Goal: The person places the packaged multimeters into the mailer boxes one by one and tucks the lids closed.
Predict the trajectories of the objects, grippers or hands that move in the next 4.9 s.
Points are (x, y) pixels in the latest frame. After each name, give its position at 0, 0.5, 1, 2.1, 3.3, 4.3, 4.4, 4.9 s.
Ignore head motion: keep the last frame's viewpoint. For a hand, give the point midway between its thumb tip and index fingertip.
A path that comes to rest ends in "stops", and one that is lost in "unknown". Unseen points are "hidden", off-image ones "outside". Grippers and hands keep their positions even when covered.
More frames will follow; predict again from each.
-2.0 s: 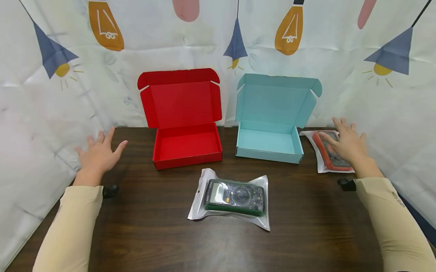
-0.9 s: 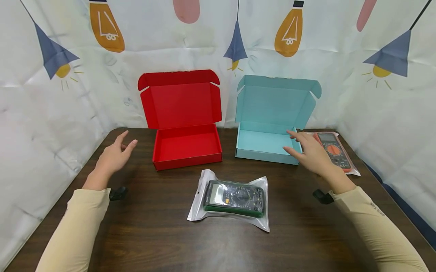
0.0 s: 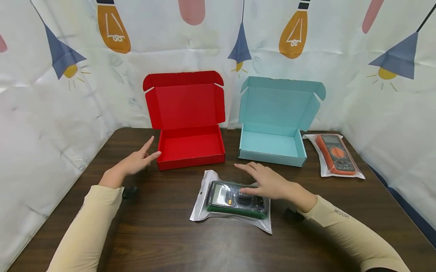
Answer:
green multimeter in plastic bag: (236, 200) (236, 200) (235, 199) (233, 189) (224, 153) (206, 140) (204, 139) (195, 138)
left hand: (147, 146) (151, 151) stops
right hand: (231, 179) (221, 199) (218, 204) (219, 193) (211, 155) (192, 139) (190, 139) (181, 138)

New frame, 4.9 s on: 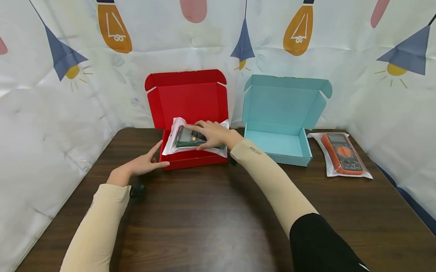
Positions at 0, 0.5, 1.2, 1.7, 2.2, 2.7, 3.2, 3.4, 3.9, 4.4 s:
green multimeter in plastic bag: (198, 138) (194, 139) (195, 146) stops
left hand: (157, 152) (156, 153) (155, 153) (154, 153) (156, 154) (155, 149) (148, 124) (143, 118) (145, 116) (143, 119)
right hand: (184, 138) (179, 142) (182, 150) (183, 149) (186, 148) (195, 141) (214, 123) (219, 118) stops

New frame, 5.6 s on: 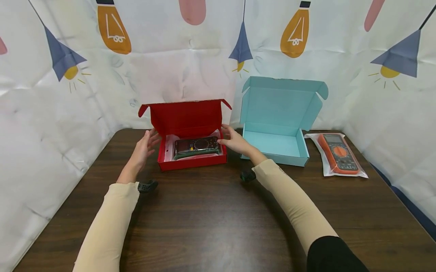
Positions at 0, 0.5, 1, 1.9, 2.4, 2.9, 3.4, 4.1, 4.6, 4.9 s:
red mailer box: (190, 138) (189, 138) (189, 141) (190, 144) stops
left hand: (144, 129) (146, 126) (137, 124) (144, 128) (150, 137) (163, 143) (175, 146) unknown
right hand: (213, 132) (212, 135) (215, 128) (211, 141) (211, 149) (205, 152) (200, 158) (200, 162) (206, 162) (214, 162)

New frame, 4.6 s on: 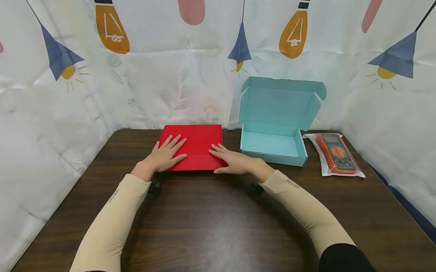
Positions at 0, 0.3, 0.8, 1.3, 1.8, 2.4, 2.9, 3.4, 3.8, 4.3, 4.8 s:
right hand: (205, 163) (213, 162) (216, 166) (213, 164) (211, 161) (208, 157) (204, 155) stops

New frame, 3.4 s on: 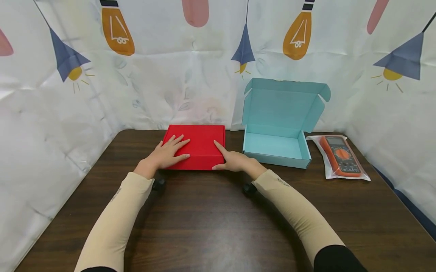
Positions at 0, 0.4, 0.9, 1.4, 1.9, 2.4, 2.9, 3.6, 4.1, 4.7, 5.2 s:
left hand: (180, 149) (176, 151) (157, 149) (149, 163) (151, 163) (152, 159) (151, 160) (154, 160) (154, 155) (170, 150) (171, 154)

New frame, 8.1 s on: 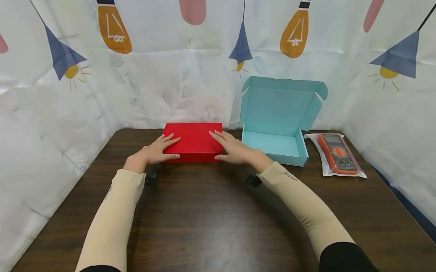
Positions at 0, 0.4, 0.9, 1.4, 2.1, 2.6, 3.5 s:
left hand: (170, 148) (173, 144) (193, 130) (220, 128) (238, 142) stops
right hand: (206, 146) (224, 143) (266, 133) (313, 122) (325, 136) (326, 144) (325, 142)

